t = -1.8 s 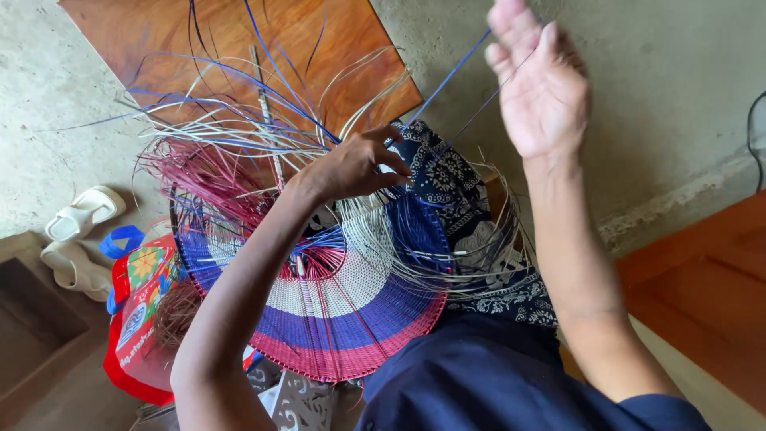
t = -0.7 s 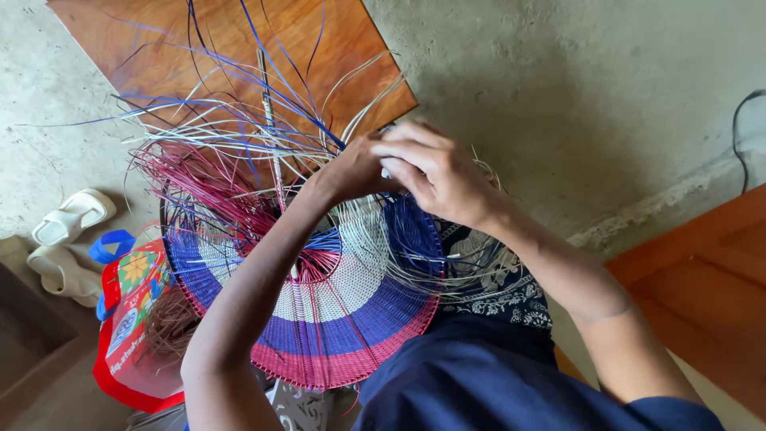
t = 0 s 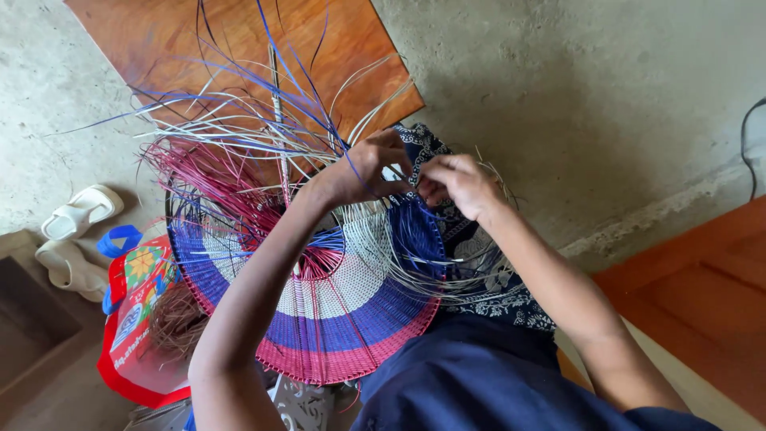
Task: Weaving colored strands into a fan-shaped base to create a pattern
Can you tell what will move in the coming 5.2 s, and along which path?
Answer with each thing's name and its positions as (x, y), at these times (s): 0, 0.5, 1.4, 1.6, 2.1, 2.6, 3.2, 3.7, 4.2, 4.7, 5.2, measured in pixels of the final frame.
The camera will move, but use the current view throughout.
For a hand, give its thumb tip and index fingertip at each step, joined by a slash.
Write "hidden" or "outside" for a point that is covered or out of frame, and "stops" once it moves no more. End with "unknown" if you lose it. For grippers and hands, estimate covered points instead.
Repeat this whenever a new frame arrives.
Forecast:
striped woven fan: (306, 275) (306, 280) (315, 282) (319, 282) (327, 279) (330, 274) (324, 276) (317, 277) (315, 282) (319, 276) (325, 275)
blue weaving strand: (352, 165) (555, 71) (384, 171) (385, 174) (391, 171) (400, 161) (561, 105) (413, 146) (375, 224) (377, 215) (375, 213)
left hand: (414, 189)/(407, 178) (413, 190)/(406, 178) (421, 197)/(411, 182) (423, 195)/(414, 181) (429, 184)/(418, 171) (437, 179)/(428, 167) (449, 191)/(453, 177) (433, 197)/(431, 199) (326, 238)/(345, 250) (353, 235)/(351, 232) (338, 235)/(333, 232)
right hand: (422, 168)/(418, 175) (413, 200)/(389, 178) (430, 212)/(430, 199) (437, 211)/(435, 195) (446, 183)/(443, 189) (439, 168)/(436, 173) (574, 95)/(553, 92) (446, 195)/(443, 171) (445, 195)/(437, 182) (447, 193)/(443, 177) (455, 186)/(447, 168)

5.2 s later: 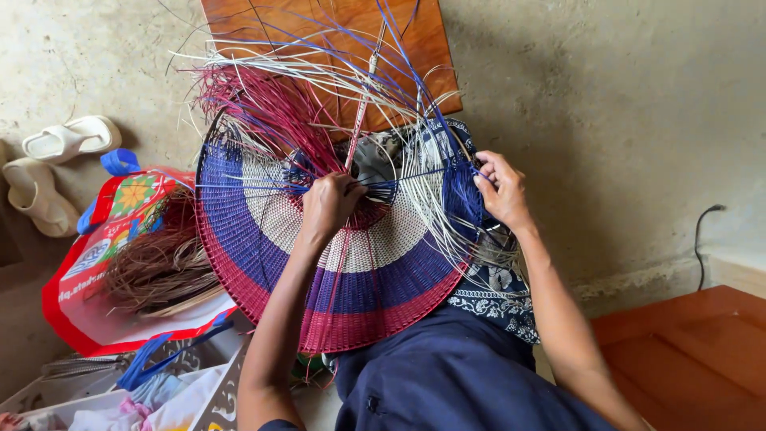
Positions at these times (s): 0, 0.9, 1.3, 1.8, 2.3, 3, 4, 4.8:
striped woven fan: (337, 227) (341, 226) (363, 216) (356, 226) (361, 223) (356, 224) (351, 223) (360, 220)
blue weaving strand: (401, 180) (386, 182) (407, 160) (407, 180) (396, 184) (405, 181) (402, 182) hidden
left hand: (362, 191)/(357, 189) (326, 198)/(314, 200) (354, 194)/(342, 196) (348, 199)/(337, 202) (354, 195)/(341, 196) (386, 162)/(391, 154) (382, 168)/(376, 182) (427, 178)/(398, 176)
right hand: (478, 175)/(477, 155) (482, 175)/(479, 156) (497, 136)/(494, 115) (500, 174)/(495, 161) (435, 171)/(435, 170) (425, 171)/(429, 172) (433, 173)/(431, 170) (442, 198)/(451, 176)

